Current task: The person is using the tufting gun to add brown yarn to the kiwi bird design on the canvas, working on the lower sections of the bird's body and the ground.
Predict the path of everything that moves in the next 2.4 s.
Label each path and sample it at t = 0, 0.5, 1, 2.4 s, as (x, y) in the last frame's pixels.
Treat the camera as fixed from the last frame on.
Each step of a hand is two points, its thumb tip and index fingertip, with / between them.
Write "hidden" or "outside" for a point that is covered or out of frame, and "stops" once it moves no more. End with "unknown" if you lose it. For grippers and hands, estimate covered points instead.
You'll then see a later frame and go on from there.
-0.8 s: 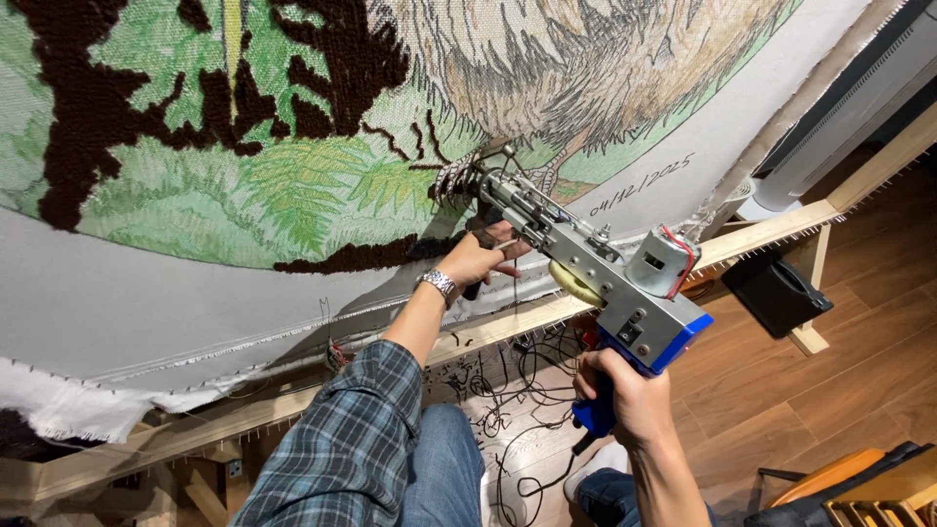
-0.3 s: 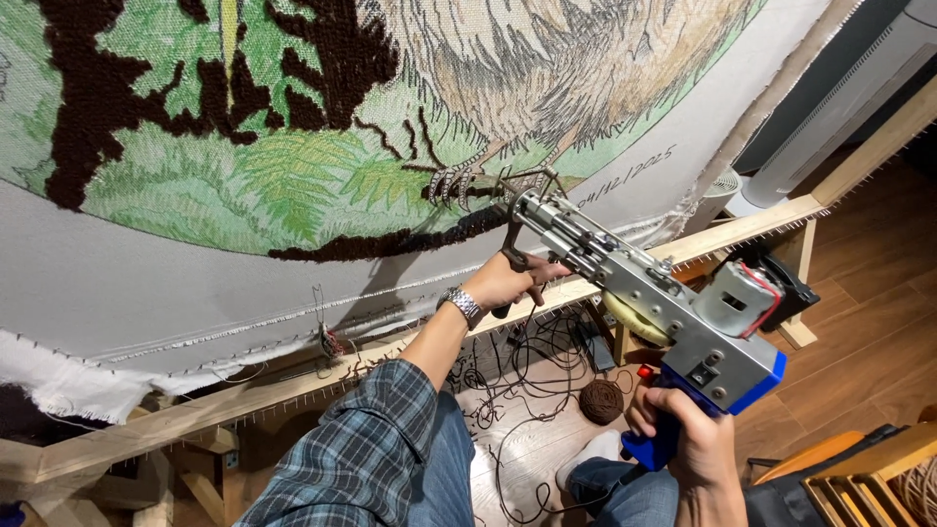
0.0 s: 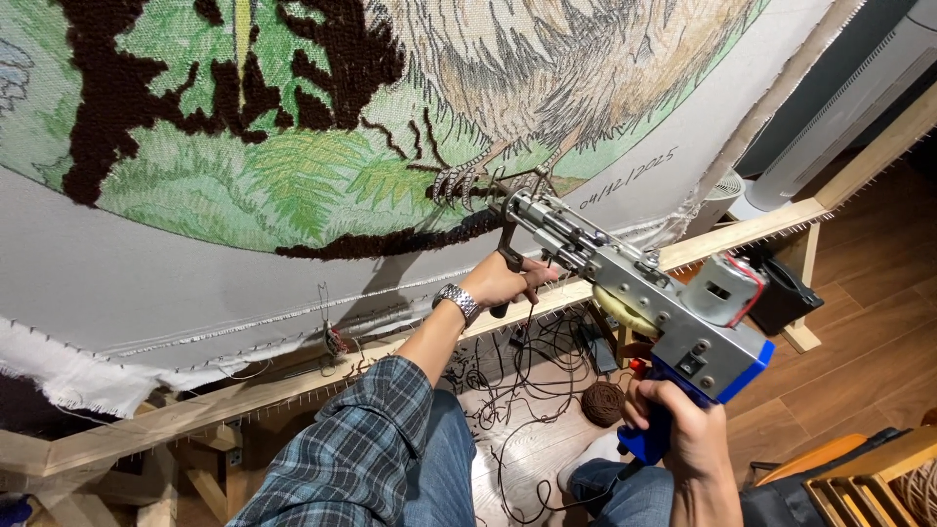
silver and blue tufting gun: (651, 300) (625, 287) (615, 280) (604, 281)
left hand: (556, 274)/(560, 278) (551, 273)/(550, 272) (546, 259)/(543, 261) (531, 245)/(517, 252)
right hand: (643, 384)/(656, 400) (622, 367)/(630, 378) (606, 356)/(618, 375) (606, 356)/(618, 336)

